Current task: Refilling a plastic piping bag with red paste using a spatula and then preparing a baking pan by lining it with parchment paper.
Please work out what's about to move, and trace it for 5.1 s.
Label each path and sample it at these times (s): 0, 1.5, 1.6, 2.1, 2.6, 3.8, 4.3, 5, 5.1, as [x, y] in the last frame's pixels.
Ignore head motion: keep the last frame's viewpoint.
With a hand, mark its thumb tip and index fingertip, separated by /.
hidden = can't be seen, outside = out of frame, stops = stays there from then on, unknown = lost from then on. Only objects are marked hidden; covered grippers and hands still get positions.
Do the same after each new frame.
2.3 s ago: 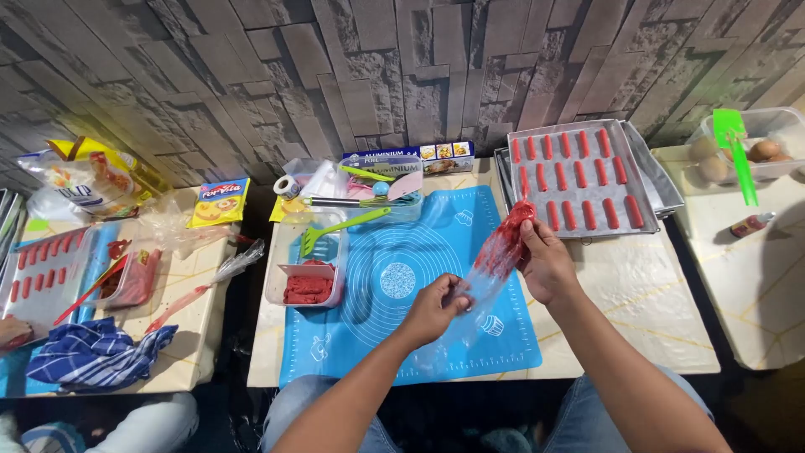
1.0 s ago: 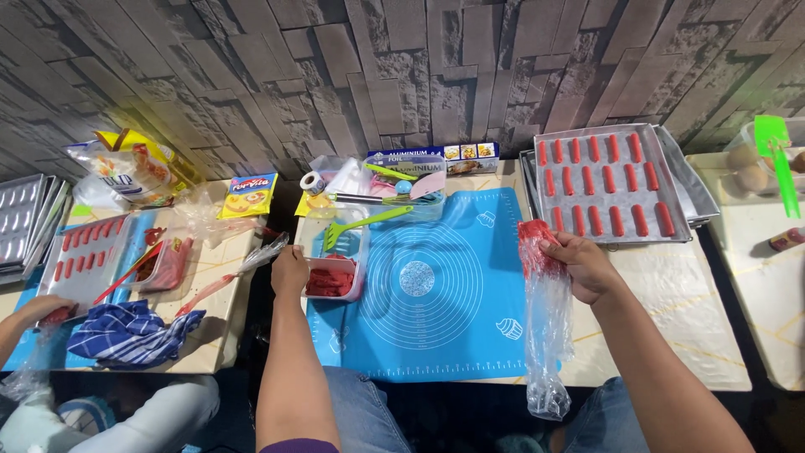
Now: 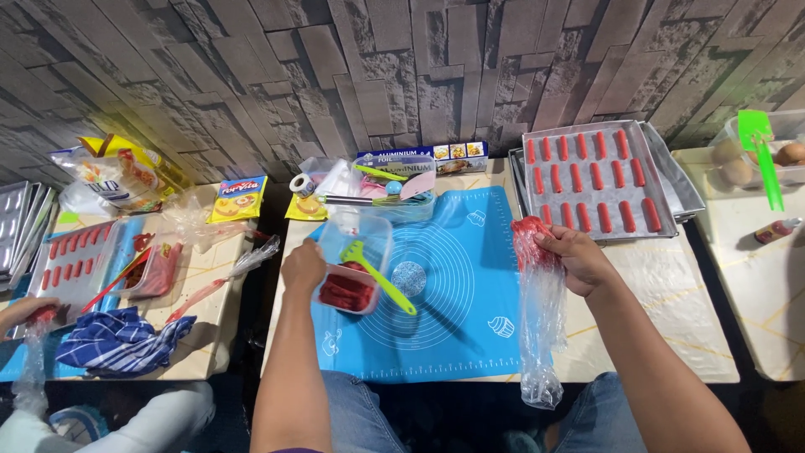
clear plastic piping bag with red paste: [538, 297] [442, 292] [420, 290] [404, 287] [399, 302] [416, 315] [412, 309] [409, 301] [410, 301]
clear plastic tub of red paste: [353, 266] [476, 282] stops
lime green slotted spatula: [377, 277] [464, 255] [464, 255] [468, 247] [481, 240] [494, 230] [494, 220] stops
pink plastic dough scraper: [351, 274] hidden [443, 266] [443, 266] [443, 266] [443, 266] [465, 290] [463, 257] [466, 250]
left hand: [317, 250]/[313, 251] [416, 244]/[429, 246] [390, 237]/[404, 243] [396, 236]/[386, 239] [410, 258]/[396, 252] [437, 277]/[421, 261] [420, 258]/[404, 250] [417, 255]/[400, 242] [418, 256]/[401, 243]
right hand: [535, 232]/[528, 232] [479, 283]/[471, 264] [494, 277]/[489, 249] [502, 255]/[497, 242] [516, 234]/[509, 230] [504, 227]/[510, 198] [482, 296]/[480, 292] [491, 251]/[494, 251] [496, 249]/[496, 249]

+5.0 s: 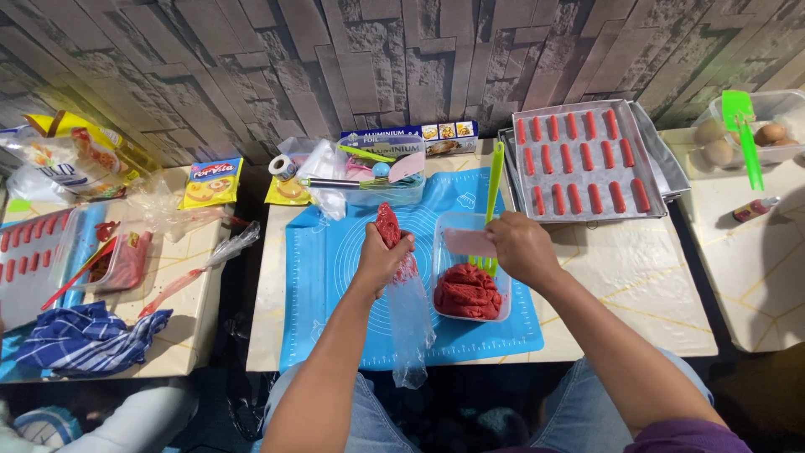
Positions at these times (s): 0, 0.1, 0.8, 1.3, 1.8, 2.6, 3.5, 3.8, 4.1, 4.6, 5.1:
clear plastic piping bag with red paste: [404, 288] [405, 288] [406, 298] [405, 286] [406, 267] [418, 260] [422, 258] [426, 264] [467, 282] [459, 265] [457, 266]
clear plastic tub of red paste: [472, 268] [472, 268] [472, 268] [472, 267] [471, 237] [469, 219] stops
pink plastic dough scraper: [468, 243] [471, 235] [465, 248] [467, 212] stops
left hand: [411, 241]/[393, 227] [412, 242]/[394, 228] [425, 247]/[404, 233] [407, 236]/[394, 219] [389, 224]/[388, 208] [378, 213]/[370, 195] [359, 204]/[355, 204] [351, 203]/[348, 201] [406, 229]/[368, 219] [451, 266]/[440, 248] [438, 269]/[444, 250]
right hand: [486, 234]/[488, 235] [490, 233]/[490, 232] [476, 244]/[477, 232] [503, 242]/[510, 245] [508, 212]/[515, 211] [452, 275]/[449, 267] [472, 278]/[469, 281] [471, 281]/[469, 284] [480, 248]/[477, 257] [478, 242]/[463, 247] [470, 249]/[465, 242]

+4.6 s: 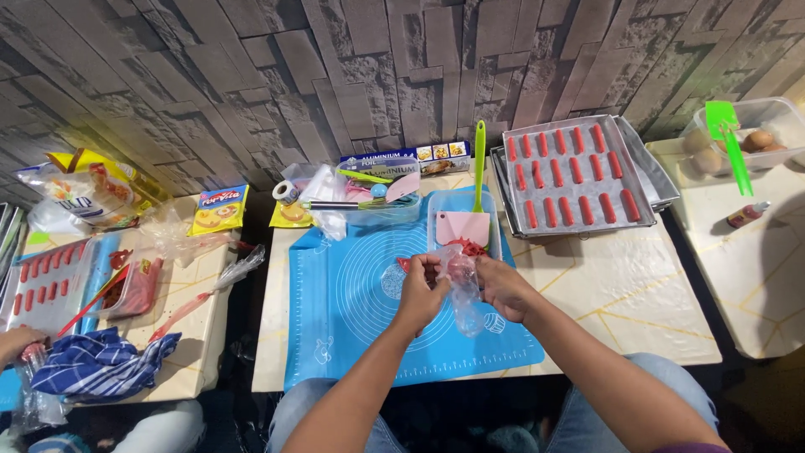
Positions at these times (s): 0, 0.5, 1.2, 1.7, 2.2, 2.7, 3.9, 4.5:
clear plastic piping bag with red paste: [455, 279] [453, 280] [458, 285] [436, 288] [457, 283] [434, 283] [438, 317] [438, 317]
lime green slotted spatula: [479, 177] [479, 177] [479, 177] [479, 177] [479, 177] [479, 177] [495, 163] [507, 209]
left hand: [447, 281]/[436, 263] [435, 284]/[439, 265] [441, 268]/[444, 272] [414, 253]/[399, 254] [441, 280]/[442, 274] [406, 255]/[406, 266] [439, 274]/[428, 271] [448, 280]/[427, 254]
right hand: [472, 256]/[458, 262] [465, 264]/[460, 257] [482, 252]/[481, 250] [442, 291]/[431, 281] [481, 258]/[471, 251] [455, 266]/[444, 278] [493, 174]/[491, 177] [505, 231]/[504, 231]

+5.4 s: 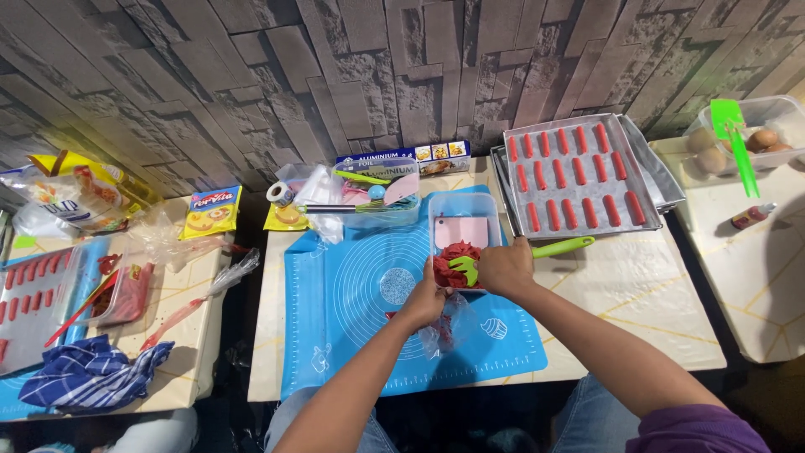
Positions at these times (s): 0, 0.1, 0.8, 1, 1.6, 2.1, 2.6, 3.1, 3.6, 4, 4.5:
clear plastic piping bag with red paste: [441, 327] [441, 327] [441, 327] [441, 327] [441, 327] [441, 327] [441, 327] [441, 327] [425, 313] [427, 311] [433, 304]
lime green slotted spatula: [518, 255] [519, 255] [517, 258] [518, 258] [519, 258] [521, 258] [521, 257] [512, 219] [555, 217] [551, 229] [521, 215]
left hand: [453, 289]/[431, 257] [453, 290]/[431, 258] [450, 288]/[427, 256] [452, 287]/[427, 255] [451, 283]/[427, 252] [452, 282]/[427, 249] [451, 281]/[426, 249] [452, 283]/[419, 261] [427, 271]/[413, 254] [430, 265]/[427, 256] [431, 265]/[426, 262]
right hand: [494, 269]/[494, 277] [491, 268]/[492, 278] [480, 264]/[488, 275] [475, 262]/[488, 275] [480, 261]/[487, 273] [481, 262]/[484, 270] [477, 259]/[488, 272] [499, 222]/[493, 225] [552, 184]/[540, 189] [538, 197]/[528, 197] [522, 223]/[515, 207]

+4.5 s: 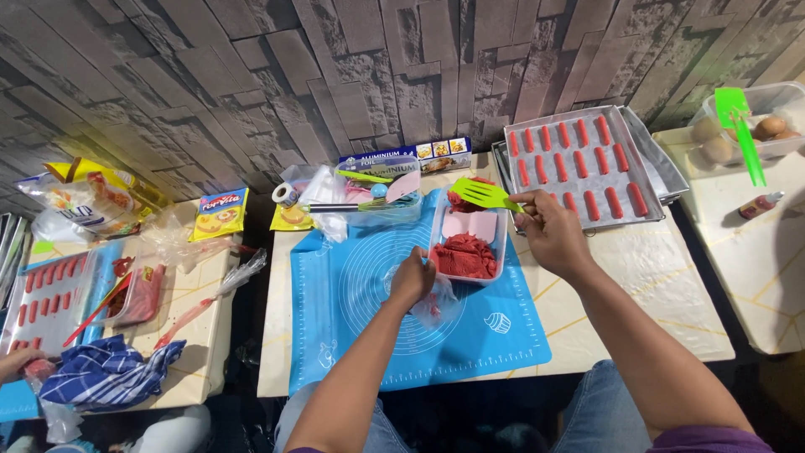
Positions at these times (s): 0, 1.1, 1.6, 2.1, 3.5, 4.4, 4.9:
clear plastic piping bag with red paste: [434, 299] [425, 265] [421, 267] [421, 260] [424, 265] [410, 260] [406, 261]
lime green slotted spatula: [516, 208] [484, 287] [474, 272] [486, 262] [475, 264] [500, 240] [500, 230]
left hand: [431, 261]/[427, 258] [397, 234]/[418, 235] [383, 225]/[405, 229] [386, 232]/[406, 241] [394, 234]/[409, 254] [379, 231]/[396, 239] [375, 231]/[391, 241]
right hand: [519, 216]/[511, 200] [463, 260]/[448, 254] [461, 270]/[452, 258] [480, 259]/[460, 239] [472, 265]/[451, 243] [509, 252]/[499, 235] [528, 235]/[518, 228]

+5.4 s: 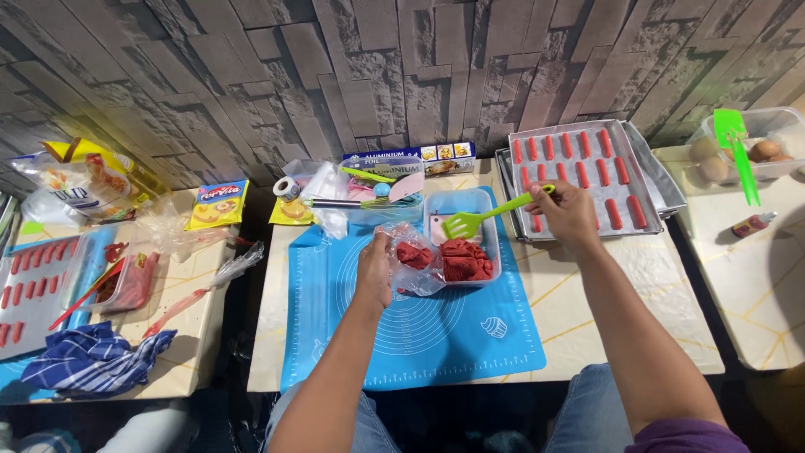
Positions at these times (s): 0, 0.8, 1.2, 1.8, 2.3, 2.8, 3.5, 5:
clear plastic piping bag with red paste: [414, 260] [414, 257] [421, 253] [429, 261] [439, 261] [439, 270] [469, 251] [439, 255]
lime green slotted spatula: [499, 210] [470, 186] stops
left hand: [382, 228]/[397, 239] [383, 225]/[396, 236] [382, 224]/[396, 239] [392, 231]/[417, 230] [401, 237]/[426, 234] [403, 221]/[424, 240] [473, 310]/[446, 243] [424, 252]/[424, 243]
right hand: [535, 187]/[532, 187] [465, 154]/[472, 147] [469, 236]/[470, 230] [460, 251]/[455, 255] [483, 230]/[474, 241] [460, 240]/[451, 250] [485, 239]/[489, 234] [459, 258]/[458, 253]

